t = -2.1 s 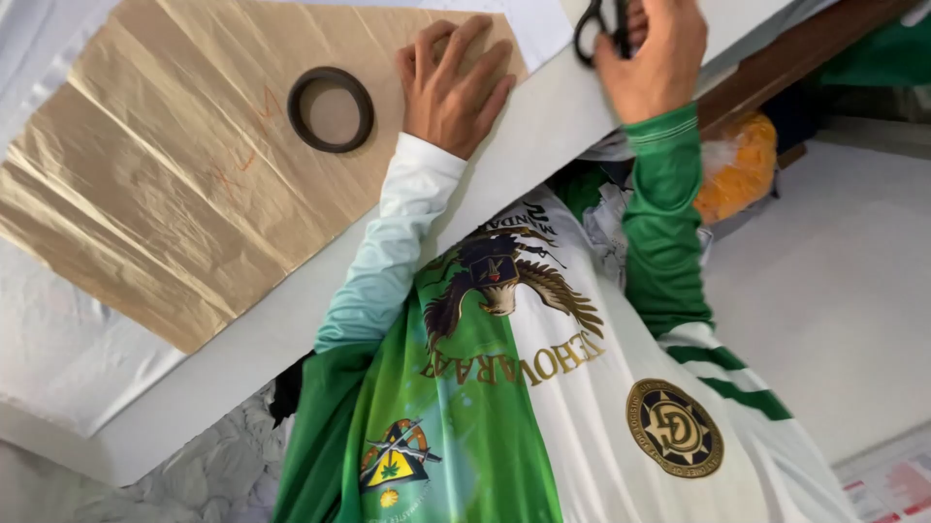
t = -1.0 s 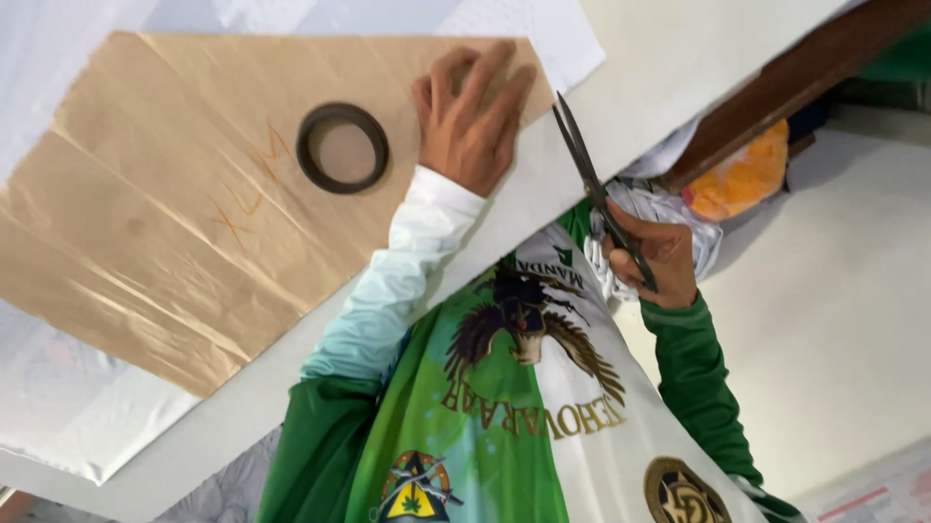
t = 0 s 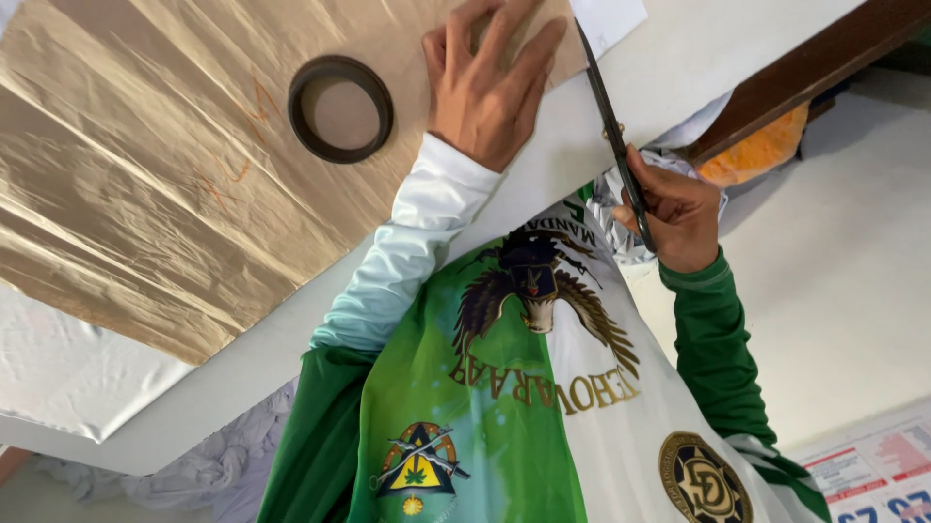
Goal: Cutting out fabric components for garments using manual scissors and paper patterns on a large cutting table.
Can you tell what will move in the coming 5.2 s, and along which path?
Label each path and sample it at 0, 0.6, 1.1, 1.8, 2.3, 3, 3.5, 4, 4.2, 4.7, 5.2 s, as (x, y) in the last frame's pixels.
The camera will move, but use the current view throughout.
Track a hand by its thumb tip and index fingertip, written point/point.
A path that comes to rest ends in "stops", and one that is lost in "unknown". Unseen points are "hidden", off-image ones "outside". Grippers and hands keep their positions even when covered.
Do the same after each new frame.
black tailor's scissors: (617, 142) (613, 142) (608, 135) (602, 116) (600, 115) (597, 99) (596, 87) (603, 88) (619, 89) (653, 136) (698, 200)
right hand: (612, 211)/(637, 149) (611, 210)/(627, 156) (599, 206)/(623, 146) (582, 196)/(615, 130) (582, 191)/(615, 128) (577, 175)/(605, 115) (577, 164)/(606, 100) (603, 163)/(626, 97) (616, 166)/(639, 104) (671, 215)/(675, 159) (679, 271)/(699, 213)

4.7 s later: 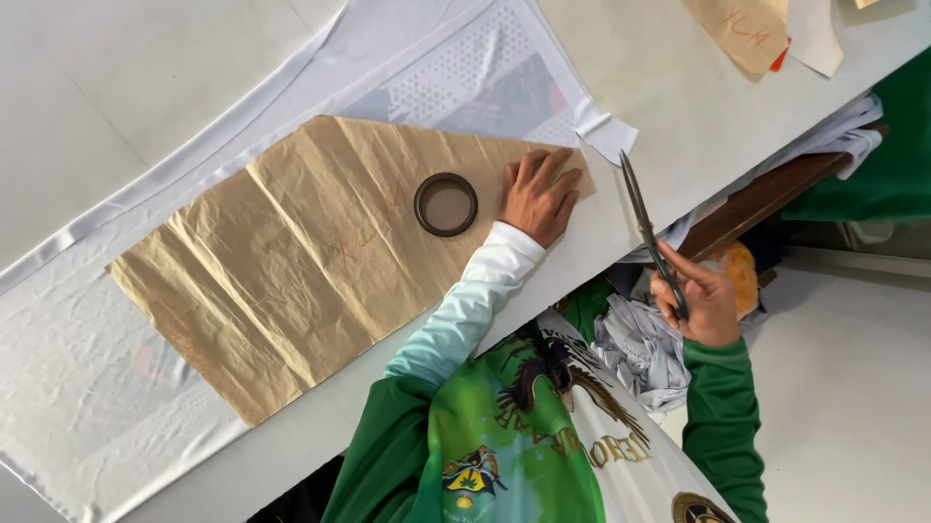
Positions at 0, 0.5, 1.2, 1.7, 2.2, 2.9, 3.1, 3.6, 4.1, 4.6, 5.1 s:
black tailor's scissors: (647, 232) (687, 268) (662, 172) (674, 164) (652, 155) (645, 152) (644, 151) (632, 147) (617, 141) (611, 140) (599, 140)
left hand: (573, 194)/(578, 176) (573, 190)/(579, 173) (577, 186)/(579, 171) (578, 190)/(587, 170) (581, 182)/(587, 170) (581, 182)/(586, 174) (581, 181)/(587, 172) (584, 179)/(587, 183) (581, 180)/(585, 184) (560, 189)/(576, 175) (536, 184)/(530, 152)
right hand: (671, 282)/(665, 248) (687, 321)/(690, 281) (710, 211)/(683, 176) (734, 184)/(694, 158) (706, 176)/(667, 148) (694, 178)/(660, 148) (697, 174)/(662, 145) (680, 175)/(649, 142) (665, 164)/(633, 136) (660, 165)/(625, 136) (644, 160)/(609, 136)

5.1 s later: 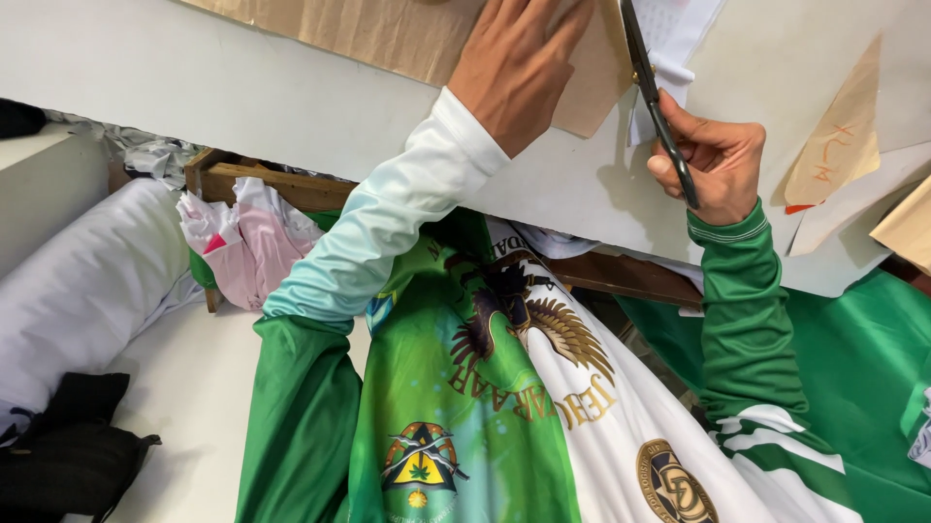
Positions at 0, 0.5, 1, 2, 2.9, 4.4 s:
black tailor's scissors: (647, 87) (643, 81) (642, 56) (642, 44) (629, 50) (623, 5)
left hand: (546, 45)/outside (562, 56)/outside (561, 63)/(585, 9) (575, 44)/(603, 45) outside outside
right hand: (649, 159)/(660, 95) (641, 160)/(657, 97) (639, 137)/(656, 72) (649, 124)/(658, 58) (636, 132)/(647, 58) (627, 96)/(642, 15)

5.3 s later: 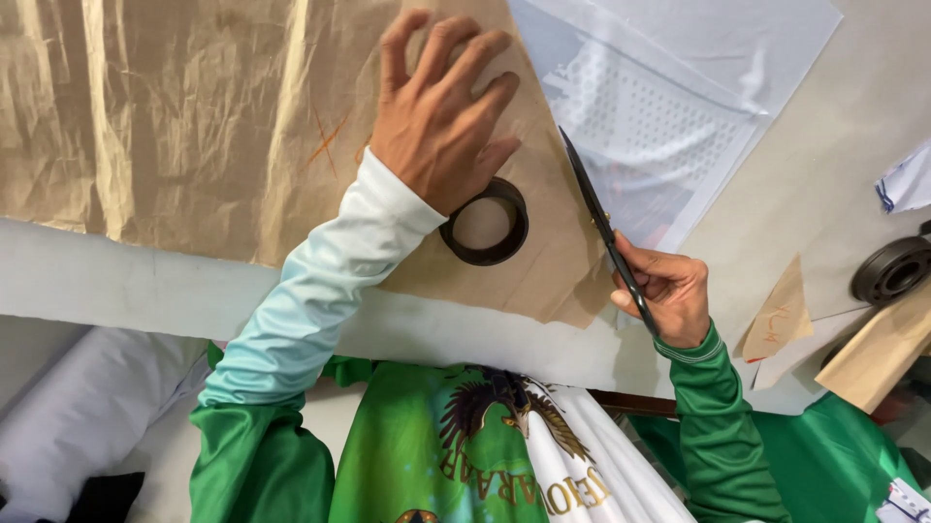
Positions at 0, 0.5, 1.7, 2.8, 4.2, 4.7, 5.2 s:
black tailor's scissors: (604, 228) (596, 212) (590, 179) (579, 153) (560, 96) (537, 55) (530, 27)
left hand: (505, 134)/(500, 88) (509, 133)/(495, 68) (511, 147)/(498, 35) (507, 144)/(501, 31) (488, 121)/(462, 70) (479, 111)/(458, 68) (443, 60)/(454, 66)
right hand: (610, 298)/(619, 234) (597, 284)/(614, 224) (593, 254)/(608, 192) (578, 233)/(595, 167) (557, 181)/(579, 110) (540, 148)/(557, 75) (541, 121)/(548, 42)

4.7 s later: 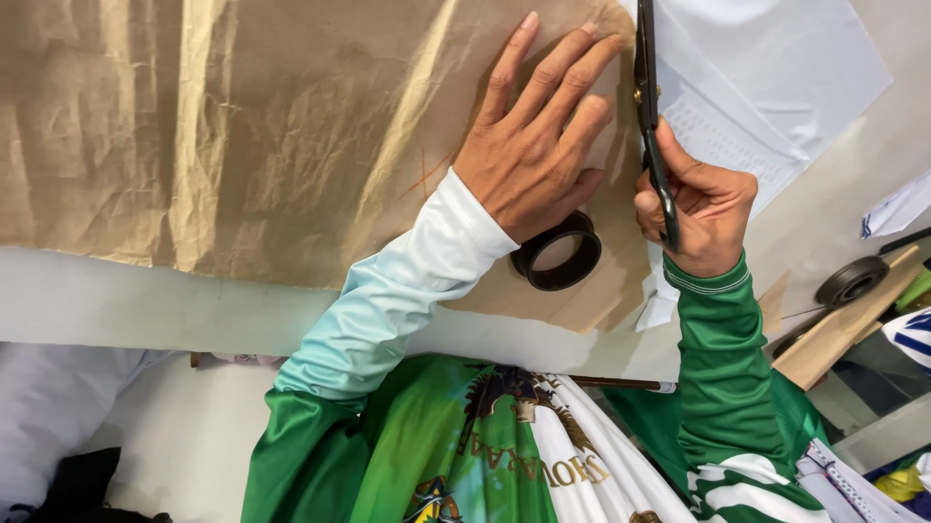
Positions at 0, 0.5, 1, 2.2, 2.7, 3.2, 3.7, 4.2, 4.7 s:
black tailor's scissors: (647, 102) (653, 78) (660, 46) (763, 170) (770, 135) (795, 154) (758, 205) (792, 197) (789, 186)
large brown paper pattern: (305, 142) (305, 142) (305, 142) (305, 142) (305, 142) (396, 154) (367, 157) (380, 151) (376, 157)
left hand: (585, 154)/(587, 122) (572, 111)/(585, 120) (575, 108)/(583, 122) (581, 129)/(594, 114) unknown
right hand: (637, 195)/(661, 122) (650, 175)/(667, 96) (661, 142)/(669, 59) (687, 217)/(769, 186) (699, 179)/(781, 157) (725, 197)/(800, 178) (697, 243)/(767, 224) (722, 235)/(798, 217) (724, 221)/(795, 214)

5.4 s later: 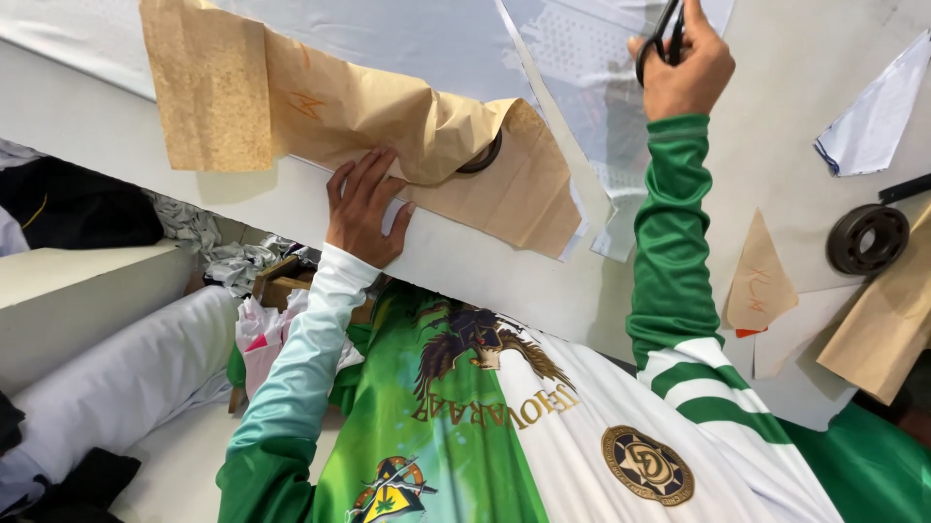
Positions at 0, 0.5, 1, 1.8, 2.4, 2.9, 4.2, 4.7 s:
black tailor's scissors: (666, 29) (635, 12) (615, 16) (579, 25) (564, 12) (566, 11) outside outside
large brown paper pattern: (364, 119) (367, 125) (374, 129) (379, 130) (379, 137) (386, 135) stops
white printed fabric offcut: (599, 84) (595, 79) (594, 39) outside stops
left hand: (409, 200)/(402, 190) (407, 198)/(400, 189) (414, 202)/(406, 187) (399, 196)/(395, 179) (401, 199)/(399, 180) (400, 200)/(398, 179) (389, 198)/(391, 177) (384, 198)/(388, 178)
right hand: (626, 42)/(676, 11) outside/(657, 15) unknown

